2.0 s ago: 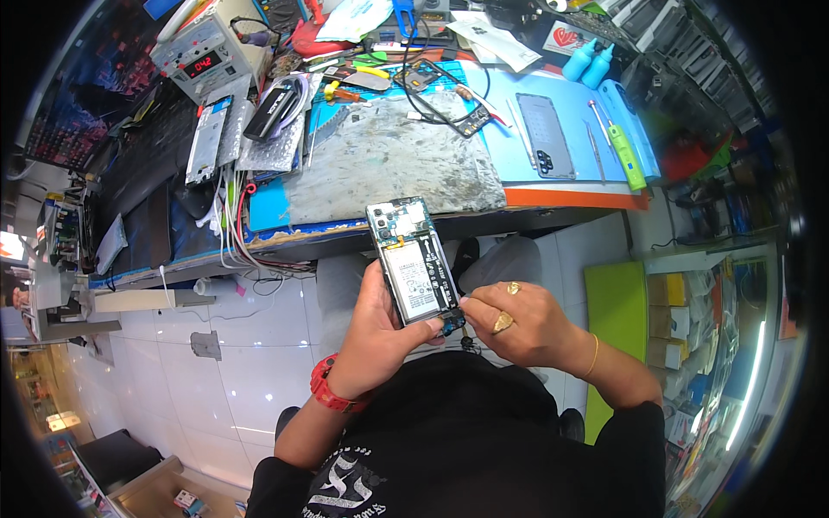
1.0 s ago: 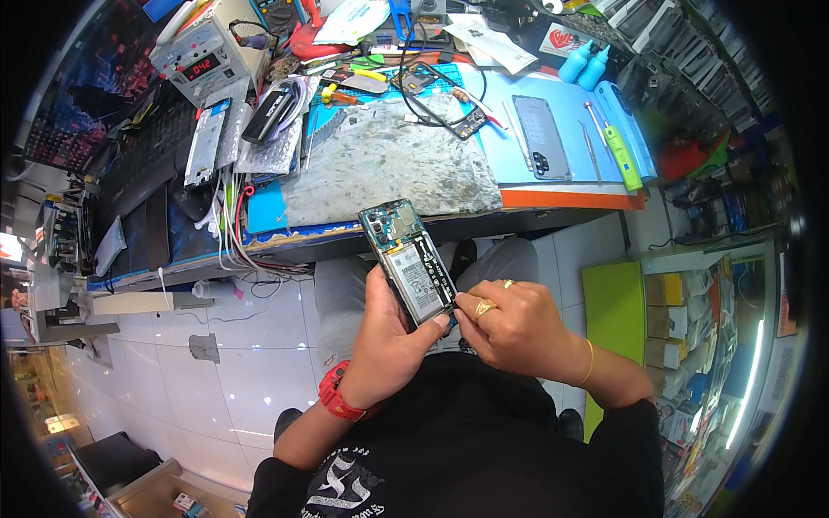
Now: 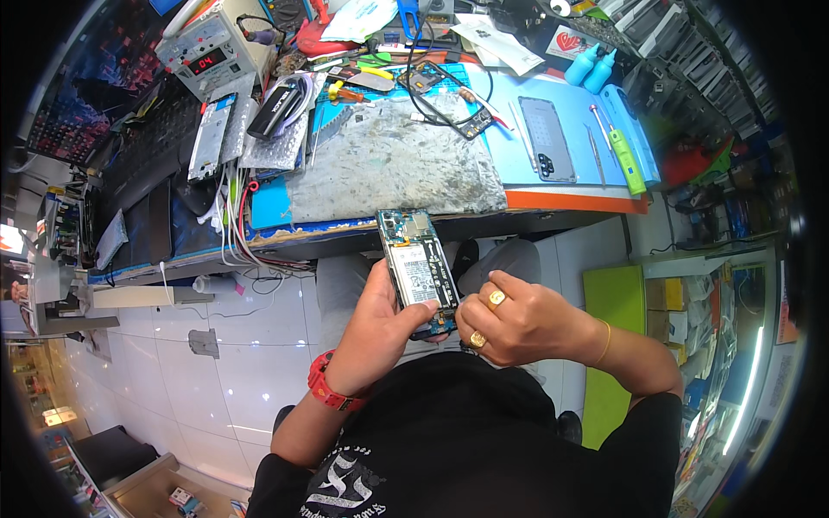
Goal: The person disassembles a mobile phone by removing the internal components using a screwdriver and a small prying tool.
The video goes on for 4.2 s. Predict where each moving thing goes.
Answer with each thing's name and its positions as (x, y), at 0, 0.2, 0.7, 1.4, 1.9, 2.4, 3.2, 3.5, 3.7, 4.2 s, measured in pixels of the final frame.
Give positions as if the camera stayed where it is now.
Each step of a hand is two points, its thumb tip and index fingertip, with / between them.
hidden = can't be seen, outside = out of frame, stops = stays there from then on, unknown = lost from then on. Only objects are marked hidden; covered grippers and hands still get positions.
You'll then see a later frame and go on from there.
opened smartphone: (417, 272) (420, 273) (420, 271) (426, 276) (427, 275) (403, 282) (392, 273) (397, 273) (391, 270) (380, 255)
black flex ribbon cable: (439, 275) (443, 277) (442, 273) (451, 278) (481, 223) (509, 167) (491, 185) stops
small blue charging circuit board: (437, 326) (439, 329) (440, 328) (446, 330) (447, 332) (423, 336) (421, 332) (426, 330) (424, 328) (421, 306)
left hand: (435, 301)/(422, 256) (435, 304)/(424, 256) (437, 307)/(424, 254) (440, 308)/(430, 259) (437, 308)/(428, 255) (406, 315)/(398, 261) (395, 305)/(389, 257) (400, 304)/(394, 256) (400, 308)/(385, 254) (417, 313)/(382, 245)
right hand: (477, 326)/(482, 317) (472, 334)/(477, 328) (480, 328)/(477, 317) (480, 325)/(483, 316) (480, 314)/(484, 308) (540, 186)/(545, 181) (501, 214)/(504, 207) (482, 205)/(484, 198) (491, 202)/(496, 195) (564, 194)/(567, 188)

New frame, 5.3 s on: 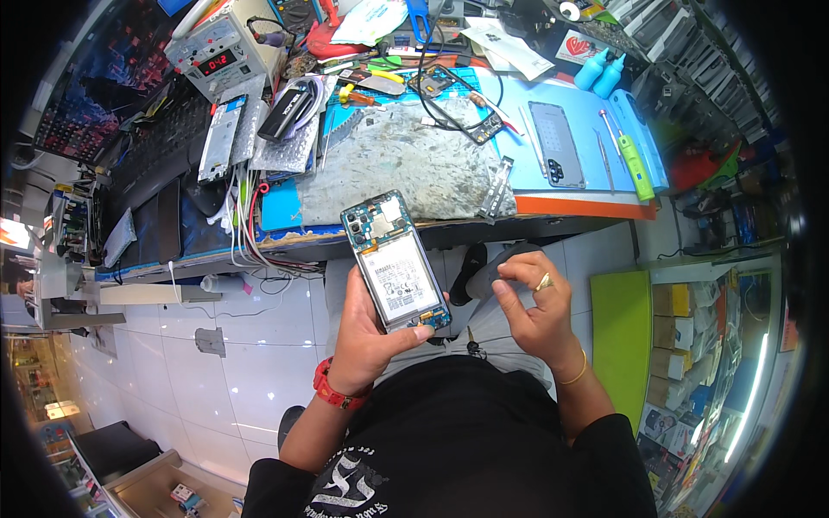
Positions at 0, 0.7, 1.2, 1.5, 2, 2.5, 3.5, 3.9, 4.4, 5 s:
opened smartphone: (395, 267) (394, 263) (395, 261) (378, 249) (365, 200) (370, 187) stops
silver screwdriver with pink cap: (611, 132) (611, 132) (611, 132) (611, 132) (615, 107) (616, 83) (447, 199) (444, 202) (429, 203) (443, 198)
small blue charging circuit board: (435, 319) (427, 320) (427, 318) (411, 299) (398, 235) stops
left hand: (432, 330)/(396, 251) (405, 301)/(387, 250) (405, 296)/(389, 250) (377, 275)/(370, 239) (368, 210)/(369, 192) (373, 202)/(373, 184) stops
right hand: (500, 284)/(506, 273) (436, 317)/(440, 283) (433, 314)/(440, 282) (464, 289)/(470, 265) (609, 126)/(607, 120) (618, 96)/(626, 75) (447, 210)/(461, 164) (437, 210)/(451, 172) (419, 213)/(435, 189) (423, 213)/(445, 185)

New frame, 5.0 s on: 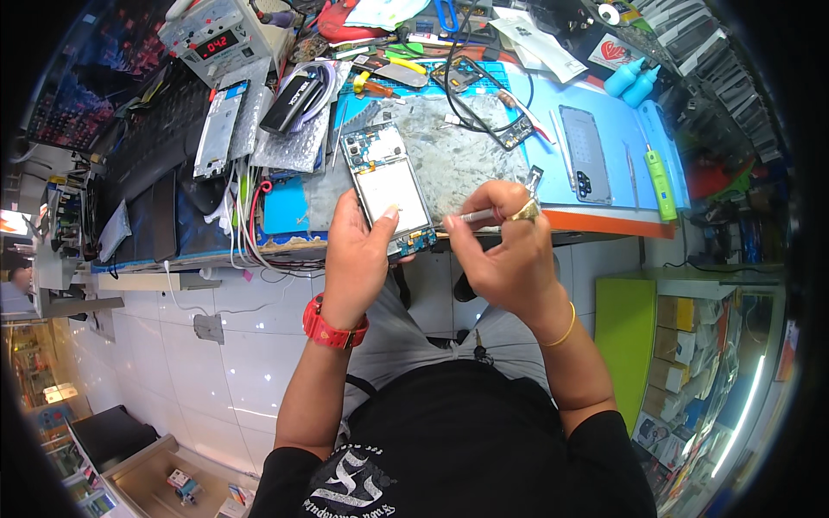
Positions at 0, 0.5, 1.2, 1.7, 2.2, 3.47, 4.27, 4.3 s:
silver screwdriver with pink cap: (473, 216) (470, 218) (465, 222) (511, 202) (490, 178) (514, 159) (508, 170) (512, 170)
right hand: (447, 228)/(475, 200) (448, 226)/(474, 194) (453, 225)/(475, 196) (493, 207)/(520, 180) (502, 189)/(508, 180) (515, 164)/(515, 155) (529, 193)/(496, 151) (534, 191)/(503, 146)

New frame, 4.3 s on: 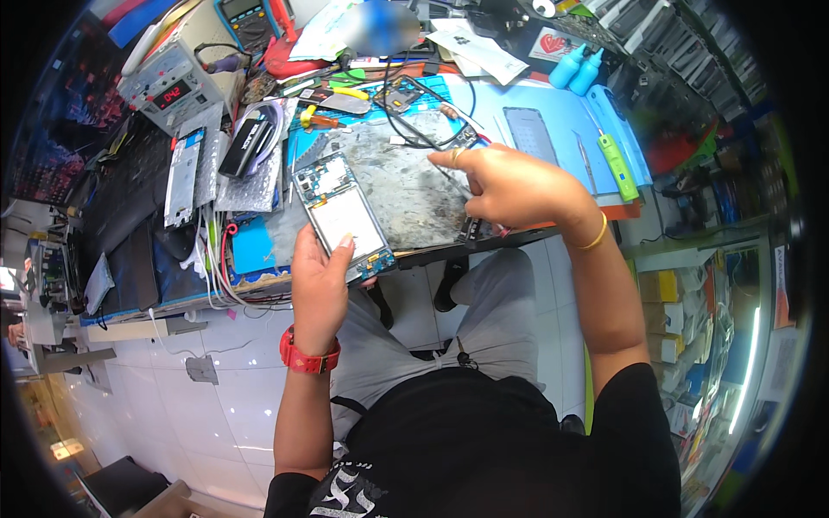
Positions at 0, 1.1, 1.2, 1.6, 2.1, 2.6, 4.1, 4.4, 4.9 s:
opened smartphone: (343, 218) (370, 286) (376, 289) (378, 294) (373, 296) (368, 293) (368, 298) (358, 302) (307, 356)
silver screwdriver with pink cap: (452, 183) (584, 142) stops
small blue charging circuit board: (376, 263) (420, 331) (423, 334) (427, 335) (427, 338) (427, 333) (430, 341) (413, 354) (354, 390)
left hand: (344, 237)/(339, 220) (376, 307)/(365, 282) (379, 308)/(369, 284) (383, 313)/(374, 288) (386, 318)/(370, 290) (389, 320)/(368, 293) (397, 318)/(363, 289) (401, 318)/(359, 292) (336, 373)/(303, 343)
right hand: (481, 198)/(446, 158) (441, 344)/(437, 287) (433, 350)/(429, 295) (429, 354)/(432, 303) (428, 355)/(437, 312) (437, 339)/(446, 313) (448, 320)/(443, 319) (430, 340)/(427, 339) (423, 313)/(426, 312)

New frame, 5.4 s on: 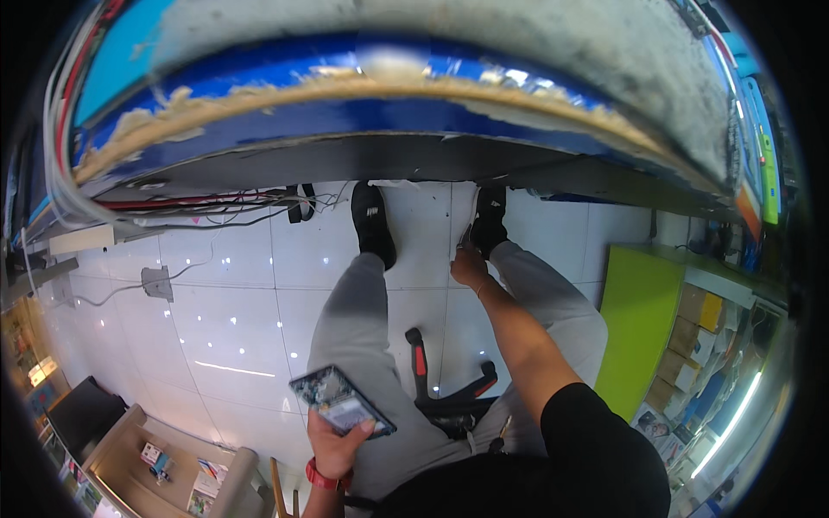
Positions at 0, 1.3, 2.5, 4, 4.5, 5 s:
opened smartphone: (342, 403) (339, 429) (345, 426) (339, 421) (338, 364) (471, 387)
left hand: (368, 422)/(334, 391) (363, 442)/(345, 420) (369, 441)/(351, 416) (365, 437)/(337, 409) (368, 392)/(339, 350) (519, 440)/(475, 322)
right hand: (454, 261)/(458, 253) (444, 241)/(447, 232) (447, 259)/(447, 257) (439, 259)/(441, 256) (476, 284)/(478, 277) (726, 124)/(717, 109)

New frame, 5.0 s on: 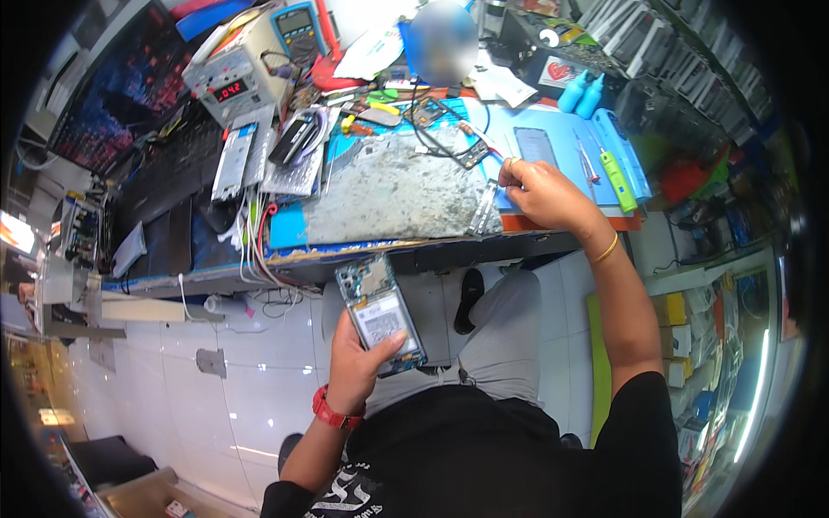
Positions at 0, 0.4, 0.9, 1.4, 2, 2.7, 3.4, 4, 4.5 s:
opened smartphone: (381, 315) (387, 315) (397, 320) (400, 322) (412, 329) (415, 325) (418, 329) (424, 339) (425, 343)
small blue charging circuit board: (407, 359) (422, 360) (433, 363) (436, 369) (435, 380) (441, 375) (439, 381) (446, 379) (474, 368)
left hand: (400, 333)/(383, 300) (399, 328)/(386, 299) (409, 333)/(396, 304) (413, 337)/(399, 309) (427, 348)/(415, 316) (427, 344)/(415, 313) (433, 349)/(422, 317) (437, 350)/(430, 324) (442, 356)/(432, 329)
right hand: (515, 185)/(512, 179) (475, 280)/(479, 274) (450, 366)/(448, 340) (451, 364)/(448, 342) (458, 365)/(447, 361) (458, 370)/(445, 344) (454, 364)/(447, 353) (458, 367)/(455, 360) (473, 356)/(468, 346)

